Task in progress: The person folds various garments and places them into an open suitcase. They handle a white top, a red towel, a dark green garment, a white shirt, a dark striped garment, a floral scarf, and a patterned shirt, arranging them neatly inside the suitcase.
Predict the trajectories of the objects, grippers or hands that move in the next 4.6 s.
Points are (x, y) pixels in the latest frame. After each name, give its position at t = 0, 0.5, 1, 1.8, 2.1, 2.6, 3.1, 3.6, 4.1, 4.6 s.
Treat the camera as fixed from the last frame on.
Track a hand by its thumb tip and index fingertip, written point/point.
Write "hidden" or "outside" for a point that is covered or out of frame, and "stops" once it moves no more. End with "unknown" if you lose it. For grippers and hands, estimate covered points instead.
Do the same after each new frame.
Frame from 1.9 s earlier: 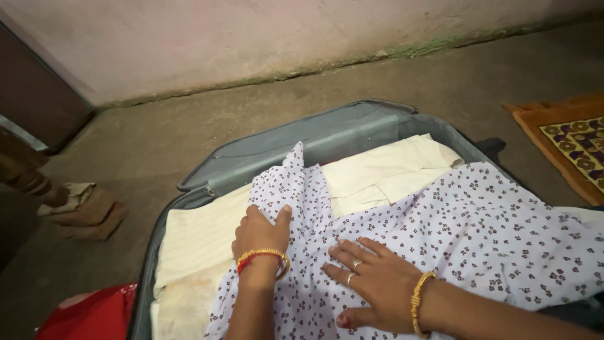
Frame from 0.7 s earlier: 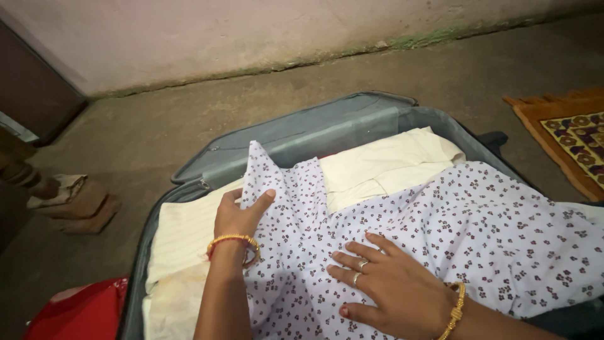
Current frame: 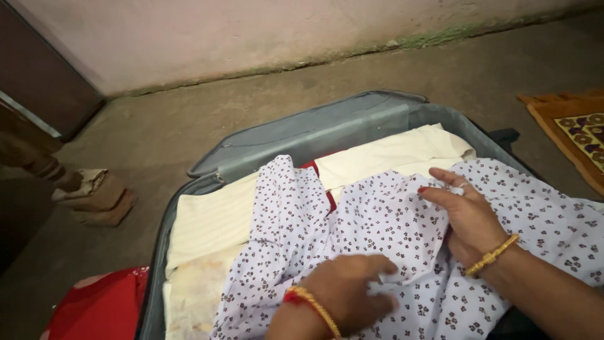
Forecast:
lavender floral shirt: (413, 250) (418, 239) (415, 240) (410, 256) (410, 259) (409, 262) (412, 259) (418, 258) (423, 260) (445, 255)
left hand: (389, 301)/(387, 271) (261, 211)/(245, 210) (274, 200)/(276, 205) (369, 275)/(372, 245) (364, 278)/(369, 252) (380, 279)/(377, 261) (380, 281)/(382, 263) (396, 291)/(398, 277) (412, 283)/(398, 258) (332, 218)/(338, 227)
right hand: (423, 190)/(428, 171) (348, 252)/(339, 236) (345, 267)/(342, 255) (394, 199)/(385, 188) (392, 208)/(385, 189) (398, 220)/(385, 187) (399, 202)/(390, 184) (428, 204)/(430, 196) (424, 204)/(427, 208) (447, 197)/(435, 208)

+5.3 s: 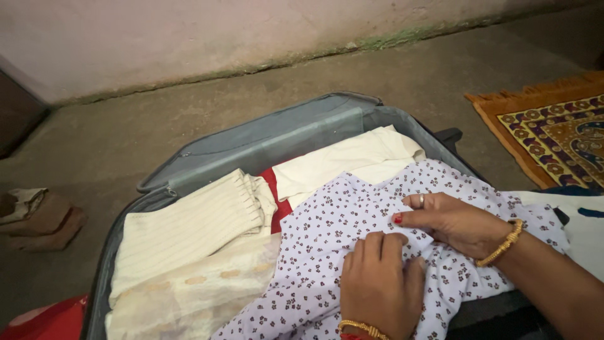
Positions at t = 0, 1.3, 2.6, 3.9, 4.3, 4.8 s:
lavender floral shirt: (401, 241) (410, 247) (394, 265) (359, 273) (363, 274) (365, 270)
left hand: (421, 261)/(403, 243) (329, 198)/(329, 198) (314, 219)/(287, 192) (228, 315)/(256, 297) outside (234, 267)/(221, 282)
right hand: (398, 216)/(392, 217) (411, 197)/(397, 210) (321, 180)/(307, 169) (269, 218)/(257, 237) (292, 207)/(293, 237) (313, 248)/(316, 249)

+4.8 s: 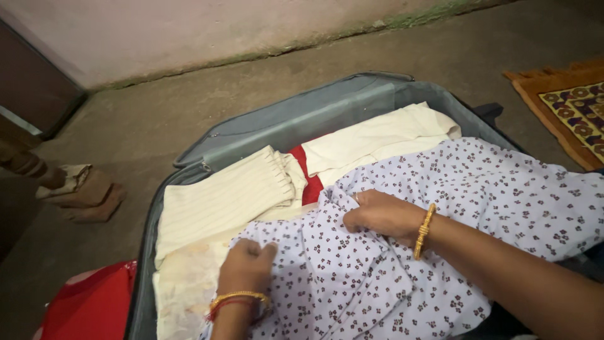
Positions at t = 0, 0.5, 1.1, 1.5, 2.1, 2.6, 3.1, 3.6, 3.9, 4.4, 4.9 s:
left hand: (269, 244)/(257, 257) (293, 244)/(275, 243) (365, 263)/(355, 260) (408, 295)/(388, 299) (269, 272)/(269, 292) (209, 238)/(243, 239) (256, 243)/(283, 256) (251, 254)/(250, 233) (277, 243)/(258, 233) (250, 250)/(245, 244) (293, 257)/(290, 278)
right hand: (348, 227)/(350, 228) (349, 230)/(368, 233) (353, 215)/(366, 233) (355, 238)/(374, 231) (362, 236)/(382, 228) (360, 237)/(376, 232) (363, 236)/(375, 233) (365, 235)/(378, 229) (365, 235)/(379, 229) stops

